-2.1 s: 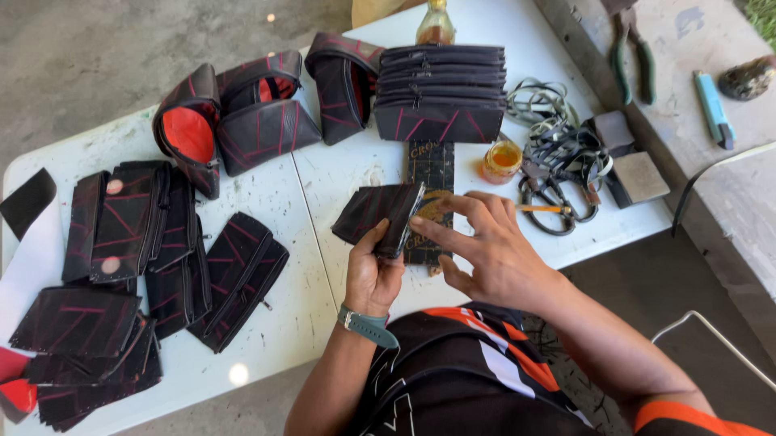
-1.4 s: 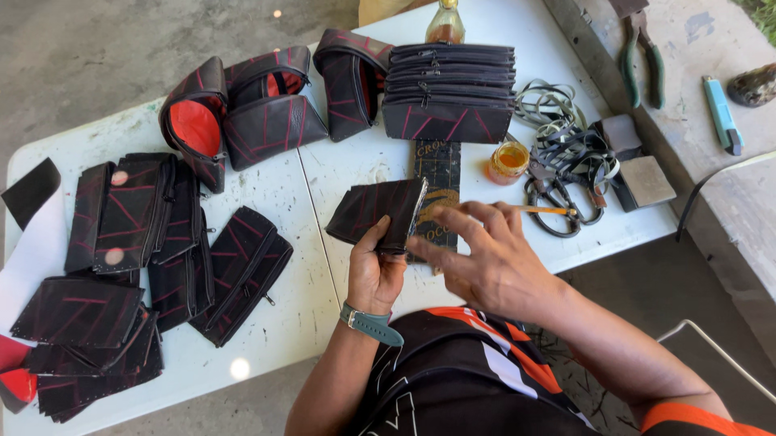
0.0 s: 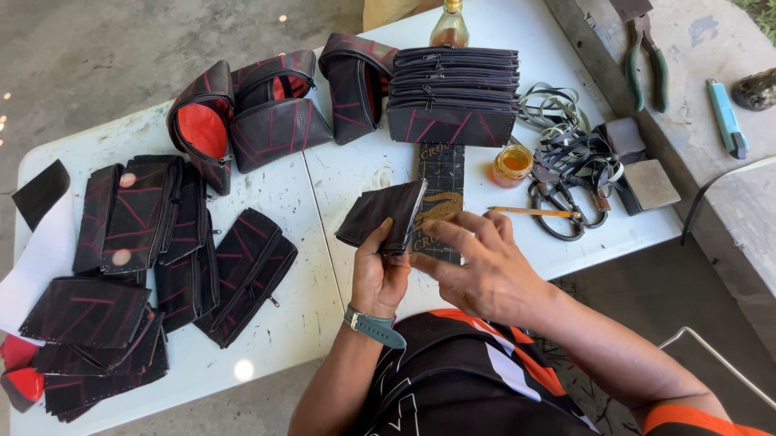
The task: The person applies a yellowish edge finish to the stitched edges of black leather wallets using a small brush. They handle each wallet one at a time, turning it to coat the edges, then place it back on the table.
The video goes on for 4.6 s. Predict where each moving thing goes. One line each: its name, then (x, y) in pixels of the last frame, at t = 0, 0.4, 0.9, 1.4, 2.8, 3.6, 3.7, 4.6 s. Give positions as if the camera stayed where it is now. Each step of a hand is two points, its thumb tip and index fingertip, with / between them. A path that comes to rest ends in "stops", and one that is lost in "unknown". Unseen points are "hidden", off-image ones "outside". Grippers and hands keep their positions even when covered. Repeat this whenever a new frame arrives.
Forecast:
black leather wallet with red stitching: (382, 216) (383, 213) (364, 221) (343, 297) (318, 326) (322, 318) (320, 311) (317, 308)
small jar of yellow edge finish: (512, 166) (512, 166) (512, 166) (516, 161) (522, 212) stops
left hand: (385, 223)/(387, 222) (384, 219)/(387, 219) (363, 236)/(365, 222) (330, 290)/(347, 277) (299, 295)/(315, 302) (301, 286)/(319, 294) (297, 283)/(317, 292) (294, 282)/(315, 289)
right hand: (445, 274)/(411, 257) (444, 268)/(406, 237) (519, 194)/(508, 157) (510, 195)/(513, 165) (521, 315)/(453, 257) (475, 338)/(436, 288) (483, 349)/(443, 312) (450, 323)/(433, 279)

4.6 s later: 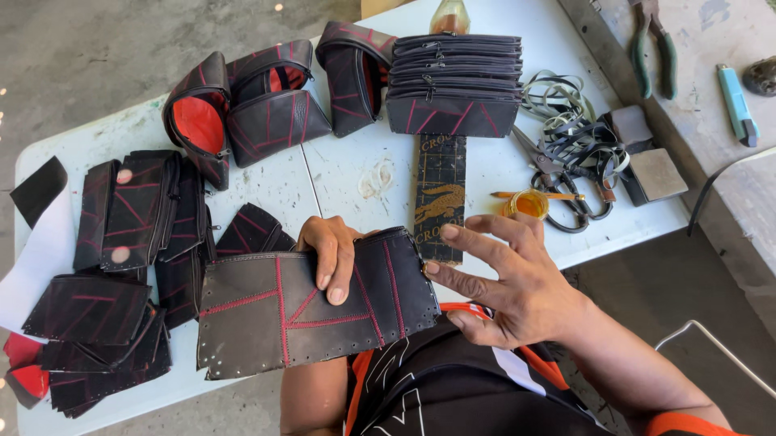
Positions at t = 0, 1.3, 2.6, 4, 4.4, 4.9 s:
black leather wallet with red stitching: (318, 304) (401, 262) (421, 271) (375, 236) (352, 223) (343, 213)
left hand: (293, 278)/(315, 284) (427, 313)/(414, 281) (435, 330)/(427, 292) (413, 282)/(384, 244) (395, 257)/(361, 228) (391, 243)/(354, 220)
right hand: (453, 317)/(436, 273) (531, 252)/(533, 219) (514, 274)/(479, 237) (481, 287)/(451, 239) (487, 301)/(468, 269) (489, 306)/(462, 248)

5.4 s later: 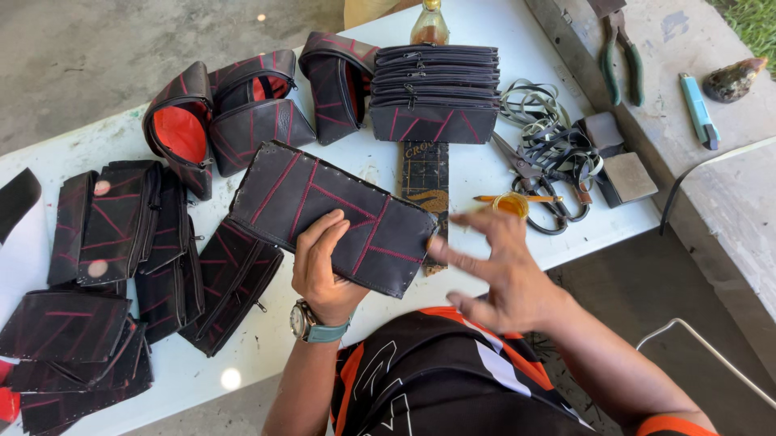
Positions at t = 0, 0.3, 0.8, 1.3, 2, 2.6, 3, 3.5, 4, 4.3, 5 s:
black leather wallet with red stitching: (332, 218) (341, 211) (340, 209) (333, 206) (342, 202) (346, 196) (357, 224) (340, 242) (399, 310) (402, 311) (394, 303)
left hand: (385, 242)/(342, 220) (391, 232)/(346, 206) (392, 231)/(347, 203) (389, 233)/(348, 211) (395, 226)/(352, 204) (398, 224)/(356, 198) (342, 239)/(350, 213) (334, 224)/(330, 198) (403, 287)/(422, 243) (411, 286)/(431, 244) (406, 277)/(422, 236)
right hand: (455, 302)/(432, 249) (425, 306)/(406, 262) (439, 290)/(417, 263) (517, 230)/(516, 207) (465, 299)/(444, 235) (454, 295)/(429, 264) (514, 235)/(511, 200) (525, 248)/(521, 213) (518, 267)/(478, 235) (493, 264)/(456, 227) (485, 263)/(456, 236)

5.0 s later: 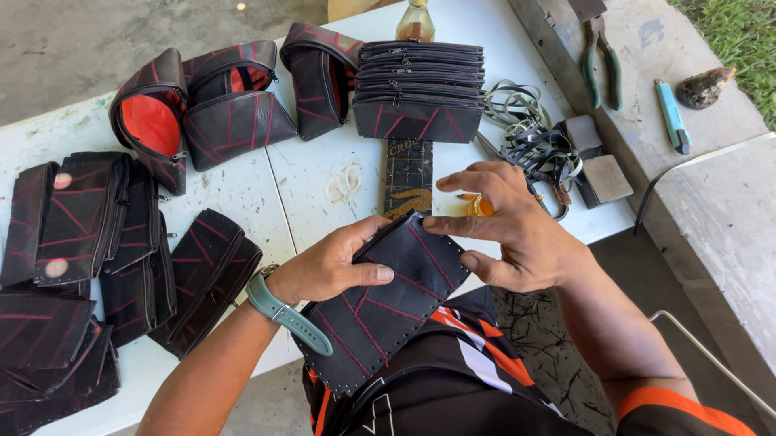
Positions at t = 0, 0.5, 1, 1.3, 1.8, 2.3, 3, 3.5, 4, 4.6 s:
black leather wallet with red stitching: (378, 303) (375, 289) (377, 290) (374, 286) (378, 279) (381, 271) (354, 238) (389, 247) (406, 247) (392, 231)
left hand: (392, 276)/(409, 234) (380, 263)/(390, 231) (382, 264)/(392, 229) (378, 258)/(384, 227) (375, 246)/(375, 215) (376, 238)/(370, 210) (356, 260)/(357, 208) (391, 261)/(385, 228) (408, 263)/(402, 221) (396, 244)/(387, 203)
right hand: (475, 263)/(446, 235) (482, 264)/(455, 233) (469, 248)/(437, 215) (469, 255)/(441, 222) (469, 263)/(443, 221) (454, 263)/(431, 224) (498, 235)/(498, 201) (510, 254)/(507, 222) (499, 276)/(463, 225) (491, 294)/(456, 256)

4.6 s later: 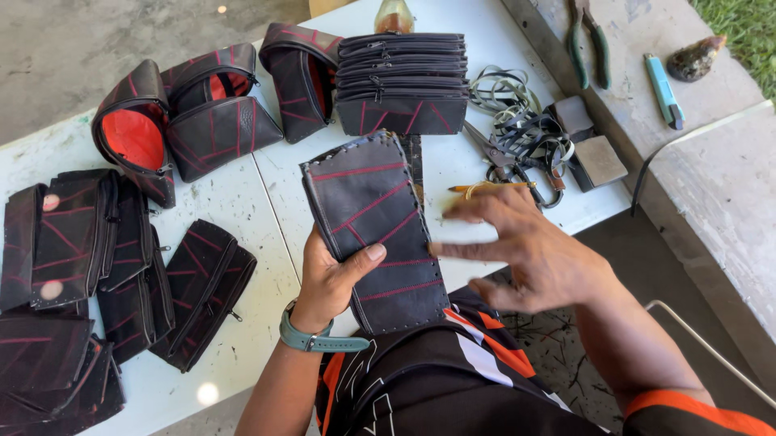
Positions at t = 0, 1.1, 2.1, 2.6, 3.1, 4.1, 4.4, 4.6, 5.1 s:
black leather wallet with red stitching: (375, 233) (332, 211) (320, 195) (316, 189) (314, 189) (316, 189) (319, 180) (315, 184) (334, 189)
left hand: (378, 245)/(367, 205) (349, 228)/(318, 192) (340, 216)/(295, 190) (336, 209)/(290, 184) (334, 210)/(285, 189) (335, 207)/(285, 183) (339, 197)/(292, 175) (333, 195)/(289, 174) (332, 194)/(328, 171)
right hand: (477, 288)/(438, 254) (455, 270)/(445, 220) (437, 276)/(421, 229) (444, 258)/(410, 233) (494, 222)/(489, 201) (440, 278)/(407, 239) (441, 265)/(400, 237) (442, 268)/(401, 247) (408, 285)/(368, 266)

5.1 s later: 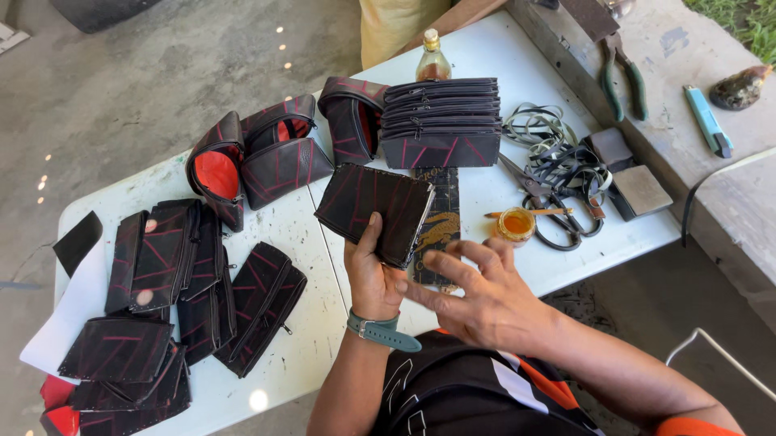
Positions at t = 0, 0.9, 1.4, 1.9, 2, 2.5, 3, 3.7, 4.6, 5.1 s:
black leather wallet with red stitching: (375, 213) (397, 255) (443, 183) (460, 160) (460, 158) (438, 162) stops
black leather wallet with red stitching: (253, 300) (253, 300) (253, 300) (253, 300) (253, 300) (253, 300) (248, 282) (258, 242) (336, 261) (340, 288)
orange pencil: (531, 212) (531, 212) (531, 212) (531, 212) (531, 212) (531, 212) (531, 212) (535, 215) (560, 198) hidden
left hand: (373, 218)/(371, 197) (391, 261)/(390, 222) (421, 175)/(418, 169) (442, 143)/(439, 145) (443, 142)/(439, 143) (383, 213)/(381, 202) (291, 285)/(261, 260) (242, 237)/(236, 223) (316, 290)/(329, 278) (341, 266)/(297, 256)
right hand: (440, 303)/(402, 281) (498, 211)/(474, 172) (586, 213)/(624, 156) (589, 212)/(628, 156) (588, 213)/(626, 157) (553, 229)/(578, 183) (500, 248)/(510, 211) (554, 219)/(553, 167) (581, 198)/(587, 150) (525, 203)/(491, 170)

